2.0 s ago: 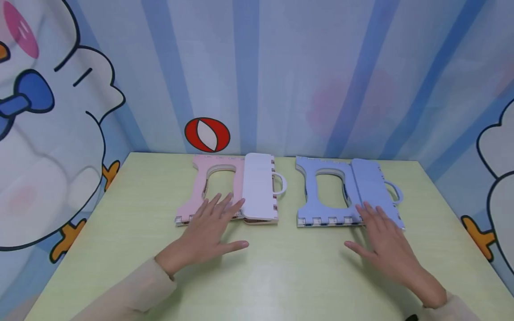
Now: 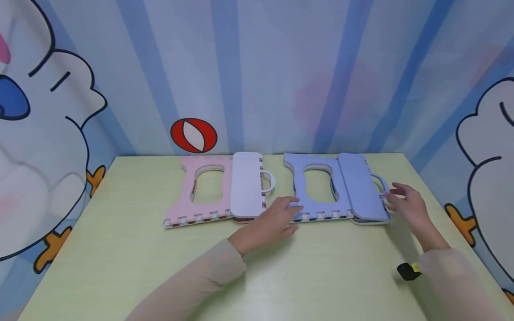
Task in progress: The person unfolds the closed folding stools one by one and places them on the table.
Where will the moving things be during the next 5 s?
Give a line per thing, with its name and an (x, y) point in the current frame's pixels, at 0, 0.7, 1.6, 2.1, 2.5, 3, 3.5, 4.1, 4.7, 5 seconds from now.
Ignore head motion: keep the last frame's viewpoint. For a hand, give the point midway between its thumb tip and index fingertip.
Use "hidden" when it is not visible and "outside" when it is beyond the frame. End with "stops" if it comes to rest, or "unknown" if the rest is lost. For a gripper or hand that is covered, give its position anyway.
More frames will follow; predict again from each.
blue folding stool: (335, 187) (335, 187) (335, 188) (336, 188) (338, 187) (339, 184) (343, 178) (346, 169) (347, 163) (346, 160)
right hand: (378, 185) (375, 182) (371, 182) (373, 181) (376, 179) (379, 170) (384, 159) (384, 143) (377, 127) (370, 118)

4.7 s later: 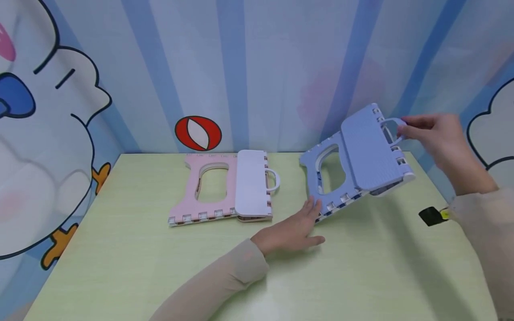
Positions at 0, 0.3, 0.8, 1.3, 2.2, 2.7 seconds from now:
blue folding stool: (354, 162) (354, 159) (347, 159) (341, 159) stops
left hand: (317, 214) (319, 212) (320, 210) (321, 210) (323, 197) (326, 198)
right hand: (386, 126) (378, 117) (356, 111) (342, 112) (340, 113) (350, 108)

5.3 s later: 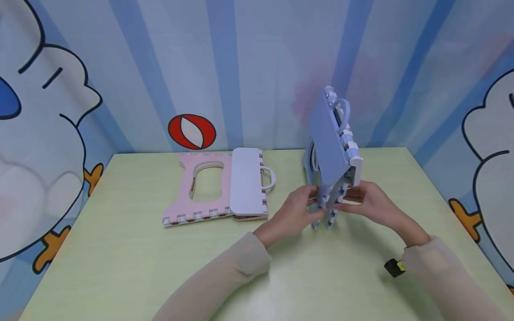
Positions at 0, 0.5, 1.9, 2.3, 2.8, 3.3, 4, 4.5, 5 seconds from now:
blue folding stool: (333, 158) (335, 158) (339, 159) (341, 159) (343, 161) stops
left hand: (318, 198) (316, 197) (312, 194) (310, 193) (308, 193) (307, 194) (306, 193) (307, 187) (305, 160)
right hand: (328, 191) (336, 193) (355, 192) (359, 191) (362, 191) (363, 191) (364, 191) (365, 188) (389, 161)

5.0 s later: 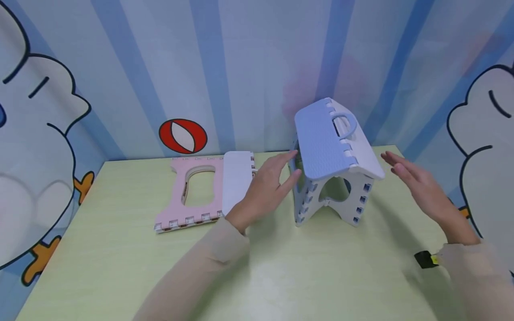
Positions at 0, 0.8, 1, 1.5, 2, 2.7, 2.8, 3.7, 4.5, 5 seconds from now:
left hand: (295, 160) (324, 137) stops
right hand: (377, 160) (350, 132) (348, 134) stops

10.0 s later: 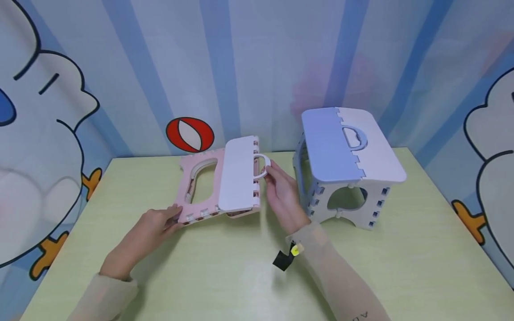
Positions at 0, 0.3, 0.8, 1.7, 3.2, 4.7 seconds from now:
pink folding stool: (219, 180) (217, 177) (204, 170) (179, 162) (162, 162) (158, 162)
left hand: (187, 212) (187, 213) (182, 211) (177, 210) (172, 212) (171, 201)
right hand: (268, 163) (265, 155) (237, 134) (186, 116) (154, 117) (180, 134)

